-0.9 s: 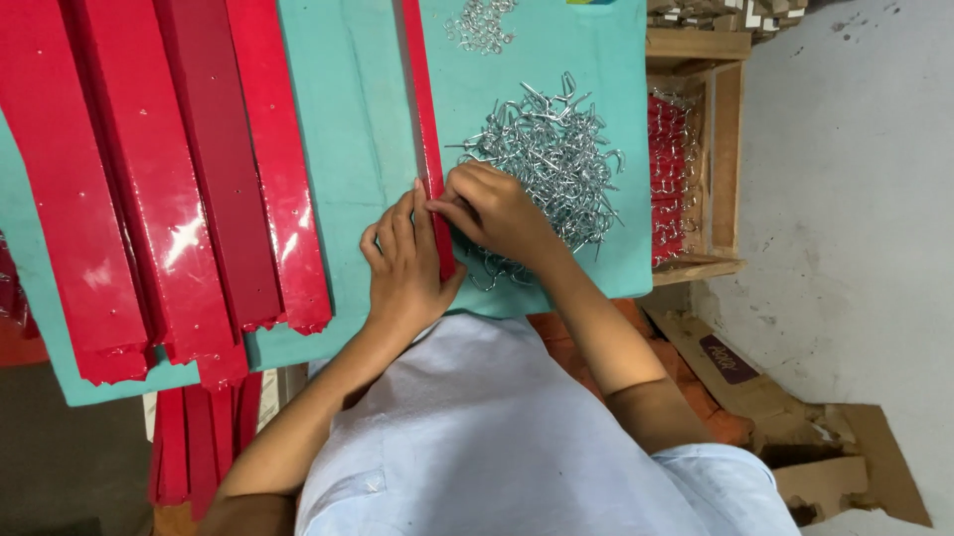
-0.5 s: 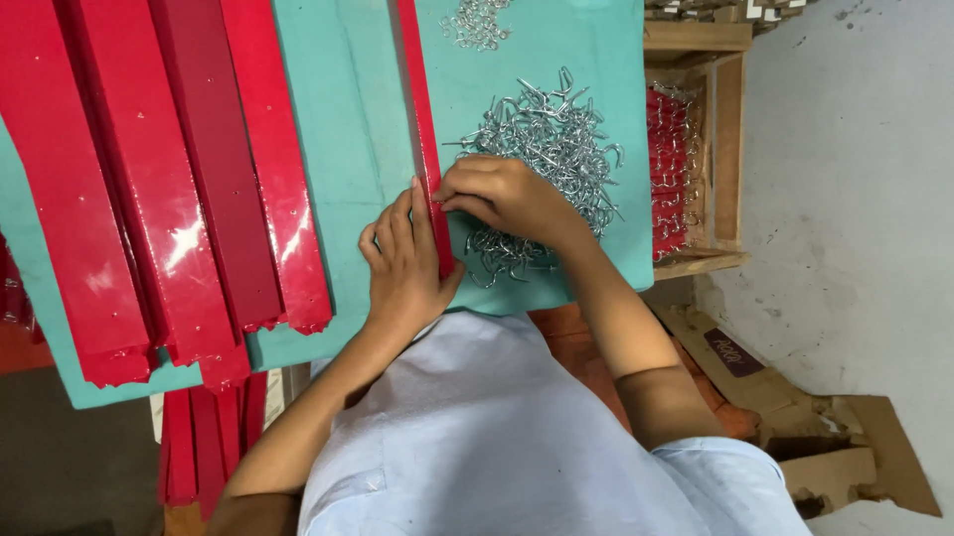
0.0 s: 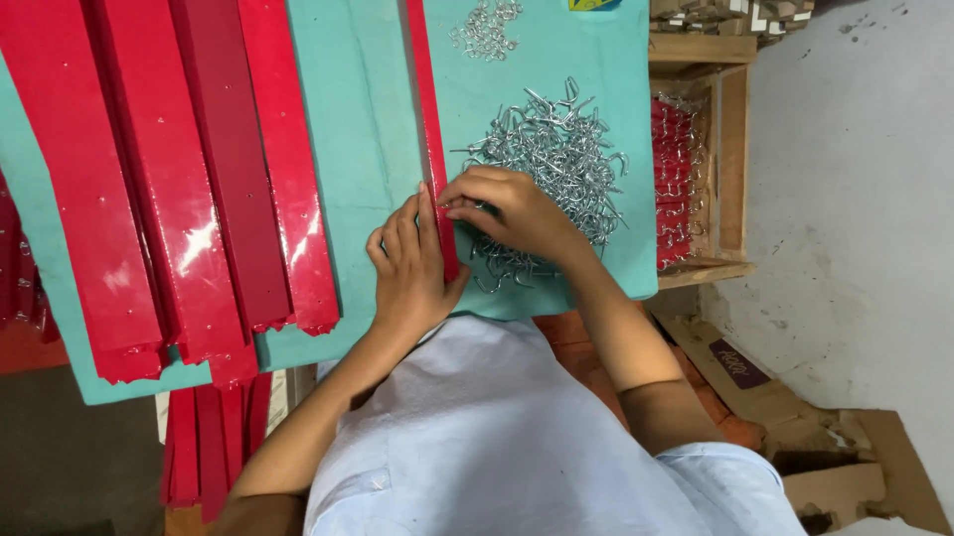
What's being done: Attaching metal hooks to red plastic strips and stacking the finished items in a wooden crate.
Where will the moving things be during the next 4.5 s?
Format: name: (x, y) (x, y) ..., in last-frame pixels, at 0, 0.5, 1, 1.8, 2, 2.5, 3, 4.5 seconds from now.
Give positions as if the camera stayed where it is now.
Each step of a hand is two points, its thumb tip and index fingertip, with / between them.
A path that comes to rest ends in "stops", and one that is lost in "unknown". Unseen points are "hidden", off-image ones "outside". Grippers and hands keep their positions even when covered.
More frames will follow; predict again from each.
narrow red plastic strip: (431, 130) (430, 127) (431, 125) (429, 123) (431, 122) (427, 120) (414, 125) (405, 142)
metal double hook: hidden hidden hidden hidden hidden hidden (536, 143) (463, 260)
left hand: (456, 268)/(423, 190) (457, 271)/(423, 191) (454, 271)/(421, 191) (453, 275)/(424, 191) (455, 270)/(426, 193) (448, 270)/(421, 190) (416, 246)/(394, 192) (436, 274)/(391, 194)
right hand: (443, 214)/(445, 208) (441, 219)/(447, 202) (437, 211)/(455, 215) (438, 208)/(457, 216) (440, 206)/(453, 219) (494, 151)/(501, 148) (542, 138)/(535, 145) (457, 269)/(452, 259)

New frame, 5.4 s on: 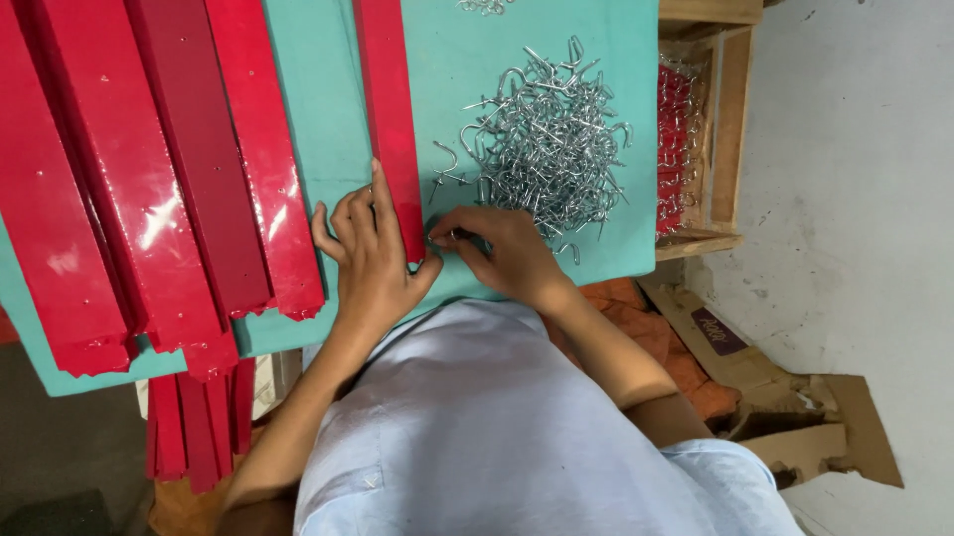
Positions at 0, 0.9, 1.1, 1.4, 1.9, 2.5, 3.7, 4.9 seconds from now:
metal double hook: (443, 238) (425, 250) stops
metal double hook: (446, 168) (446, 168) (446, 168) (443, 193) (431, 155) (420, 164) stops
metal double hook: hidden hidden hidden hidden hidden hidden (490, 108) (416, 46)
right hand: (449, 239)/(431, 233) (439, 237)/(428, 206) (449, 179)/(459, 144) (437, 203)/(452, 187) (430, 157)/(426, 147) (430, 162)/(420, 162) (490, 122)/(493, 81) (434, 38)/(440, 40)

